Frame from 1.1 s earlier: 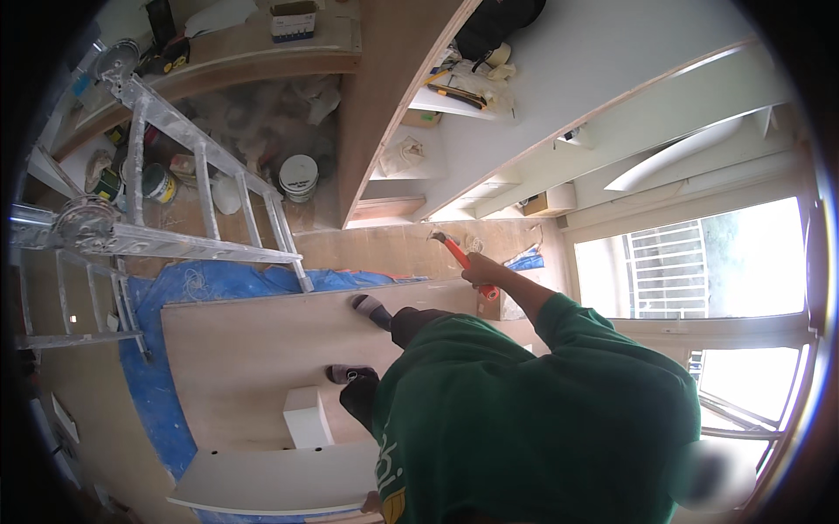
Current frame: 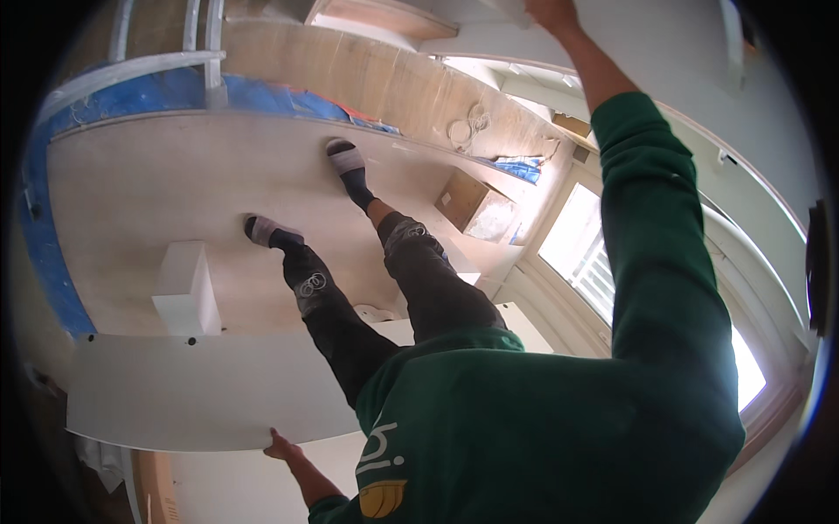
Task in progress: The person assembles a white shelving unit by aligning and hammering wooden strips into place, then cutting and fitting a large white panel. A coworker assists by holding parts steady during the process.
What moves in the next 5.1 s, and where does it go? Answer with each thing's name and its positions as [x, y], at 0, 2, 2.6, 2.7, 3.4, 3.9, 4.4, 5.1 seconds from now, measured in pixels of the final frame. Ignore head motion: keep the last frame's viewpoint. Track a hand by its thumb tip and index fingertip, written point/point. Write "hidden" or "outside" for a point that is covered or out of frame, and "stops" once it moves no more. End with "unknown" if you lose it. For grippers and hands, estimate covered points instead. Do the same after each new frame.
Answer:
long white and wood-grain panel: [269, 389] [345, 380] [336, 380] [340, 380] [279, 398] [296, 394] [321, 411] [346, 373]
left hand: [272, 426]/[268, 437] [258, 408]/[263, 410] [263, 412]/[266, 413] [263, 415]/[266, 415] [262, 407]/[268, 412] [262, 403]/[268, 406] [294, 440]/[320, 437] [296, 395]/[307, 378]
right hand: outside [177, 407]/[183, 408] [181, 407]/[186, 406] stops

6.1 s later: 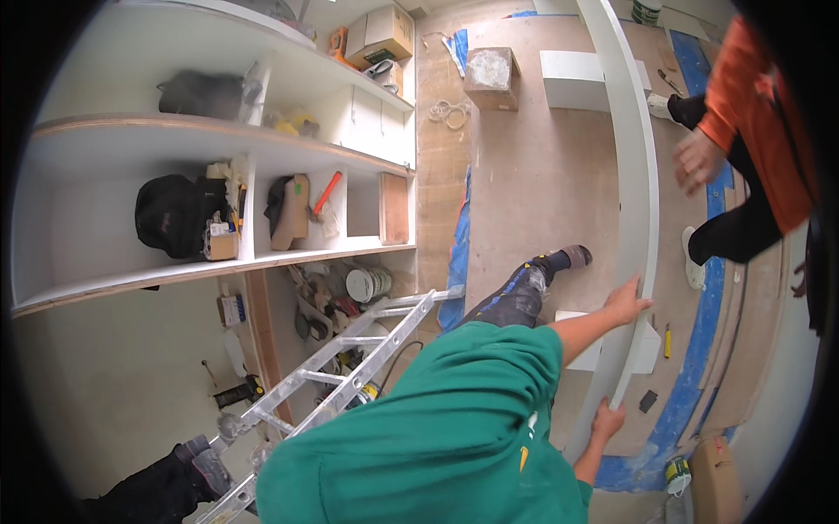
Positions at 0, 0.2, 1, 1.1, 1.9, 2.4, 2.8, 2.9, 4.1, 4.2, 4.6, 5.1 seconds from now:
long white and wood-grain panel: [638, 196] [641, 201] [632, 181] [631, 194] [637, 290] [624, 141] [641, 129] [646, 126] [627, 344] [627, 347] [623, 355] [612, 367]
yellow-handled scissors: hidden hidden hidden hidden hidden hidden hidden hidden [456, 471] [456, 471] [456, 471] [601, 445]
left hand: [646, 304]/[635, 277] [590, 314]/[587, 299] [538, 205]/[530, 201] [564, 191]/[553, 186] [621, 194]/[620, 184] [531, 181]/[522, 170] [512, 249]/[502, 247] [503, 265]/[496, 267] [668, 246]/[677, 236] [660, 292]/[679, 290] [635, 295]/[646, 299] [628, 290]/[636, 294]
right hand: [605, 399]/[611, 399] [604, 399]/[610, 399] [621, 370]/[630, 377] [615, 370]/[623, 374] [608, 352]/[614, 350] [609, 366]/[620, 366] [635, 372]/[639, 371] [642, 370]/[645, 370] [626, 335]/[624, 333] [628, 339]/[625, 338] [649, 435]/[651, 442] [602, 473]/[612, 479]

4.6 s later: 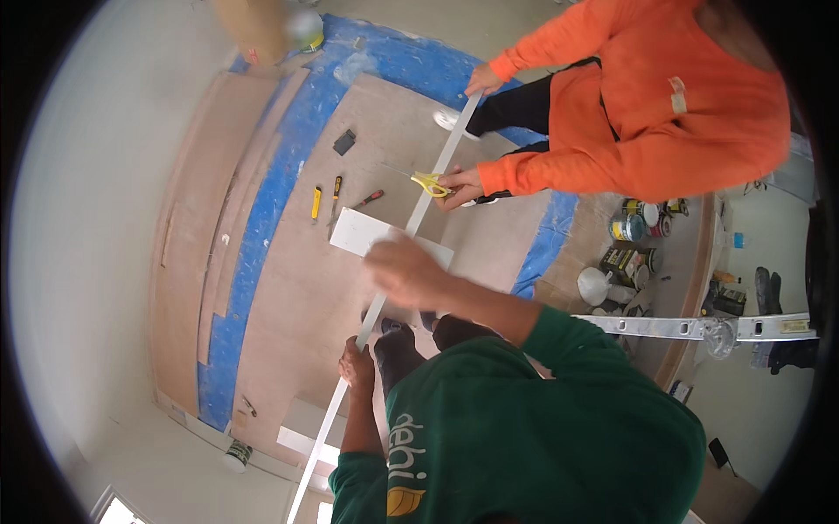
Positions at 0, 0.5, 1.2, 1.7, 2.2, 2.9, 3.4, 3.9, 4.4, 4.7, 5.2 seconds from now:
long white and wood-grain panel: [384, 288] [395, 272] [407, 249] [385, 324] [429, 307] [444, 236] [440, 237] [436, 229] stops
yellow-handled scissors: [427, 183] [424, 195] [478, 185] [495, 165] [548, 213] [522, 216] [523, 215] [503, 213] [519, 182] [520, 172] [526, 156]
left hand: [367, 347]/[355, 338] [372, 348]/[363, 341] [373, 352]/[362, 342] [410, 319]/[415, 317] [458, 320]/[460, 317] [446, 315]/[449, 307] [441, 310]/[445, 304] [506, 208]/[512, 209] [503, 176]/[506, 179] [504, 164]/[508, 167] [449, 175]/[410, 168]
right hand: [378, 281]/[375, 272] [432, 211]/[419, 195] [448, 146]/[460, 164] [471, 144]/[474, 146] [525, 195]/[533, 197] [501, 204]/[508, 204] [502, 206]/[507, 207] [515, 217]/[503, 205] [526, 182]/[520, 175] [525, 175]/[517, 166] [527, 154]/[529, 161]

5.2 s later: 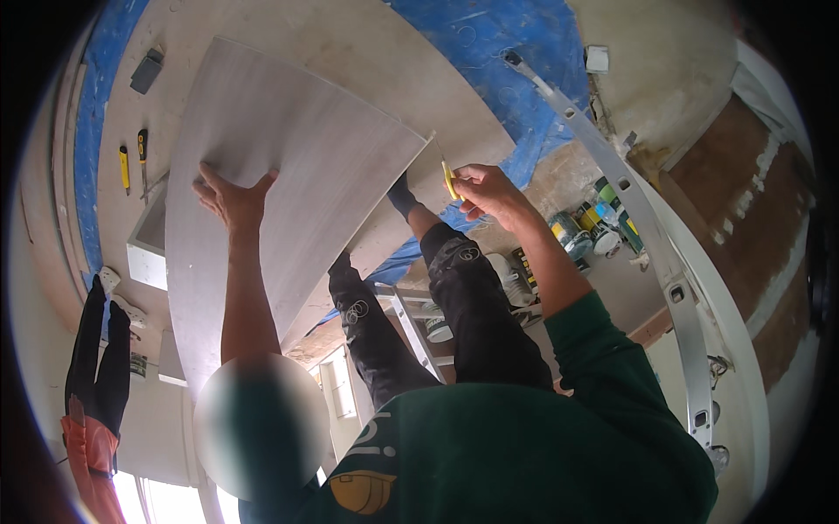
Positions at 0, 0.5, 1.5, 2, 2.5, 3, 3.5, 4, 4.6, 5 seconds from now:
yellow-handled scissors: [448, 178] [450, 172] [445, 162] [442, 156] [442, 153] [445, 160] [443, 155] [457, 127] [441, 131] [513, 146]
right hand: [449, 181]/[449, 184] [450, 166]/[449, 180] [444, 163]/[450, 173] [437, 156]/[447, 168] [436, 155]/[444, 166] [438, 161]/[448, 170] [434, 154]/[446, 165] [454, 131]/[455, 115] [444, 144]/[448, 124] [505, 156]/[512, 143]

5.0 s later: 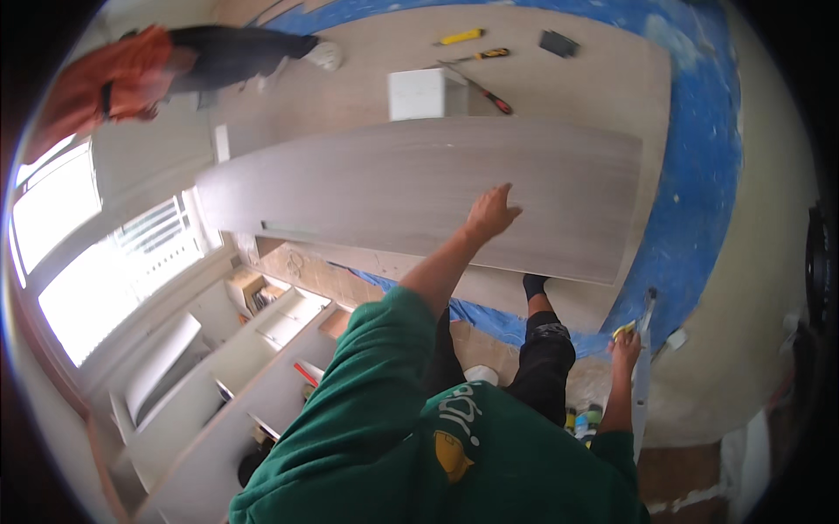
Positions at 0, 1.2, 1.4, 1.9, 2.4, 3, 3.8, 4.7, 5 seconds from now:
long white and wood-grain panel: [400, 187] [400, 187] [400, 187] [400, 187] [368, 184] [348, 200] [326, 167] [321, 172] [283, 144]
yellow-handled scissors: [624, 330] [253, 286] [251, 267] [245, 235] hidden hidden hidden [246, 229] [246, 229]
left hand: [518, 215]/[504, 189] [256, 271]/[265, 268] [265, 263]/[271, 265] [257, 242]/[258, 253] [261, 230]/[285, 233] [264, 221]/[286, 221] [246, 186]/[268, 168] [264, 160]/[274, 153] [255, 211]/[267, 210]
right hand: [618, 330]/[623, 329] [256, 293]/[257, 282] [295, 240]/[306, 233] [317, 259]/[329, 255] [294, 141]/[305, 116] [310, 151]/[330, 129] [220, 173]/[207, 161] [243, 194]/[235, 188] [248, 191]/[246, 187]

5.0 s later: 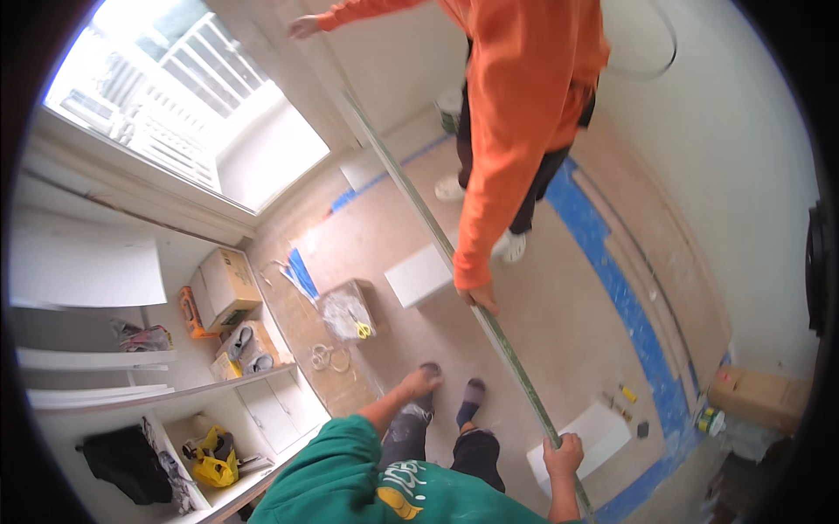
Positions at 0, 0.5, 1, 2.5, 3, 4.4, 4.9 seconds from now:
long white and wood-grain panel: [478, 308] [482, 299] [474, 297] [419, 321] stops
white edge banding strip: hidden hidden hidden [216, 252] [194, 309] [255, 361] [249, 344]
left hand: [445, 382]/[436, 376] [319, 437]/[322, 436] [318, 415]/[317, 408] [266, 387]/[301, 349] [178, 202]/[196, 189] [155, 269]/[160, 259] [148, 274]/[157, 261]
right hand: [547, 439]/[559, 443] [550, 418]/[564, 417] [542, 411]/[557, 406] [168, 290]/[205, 272] [211, 398]/[226, 395] [585, 473]/[579, 487] [572, 444]/[569, 467]

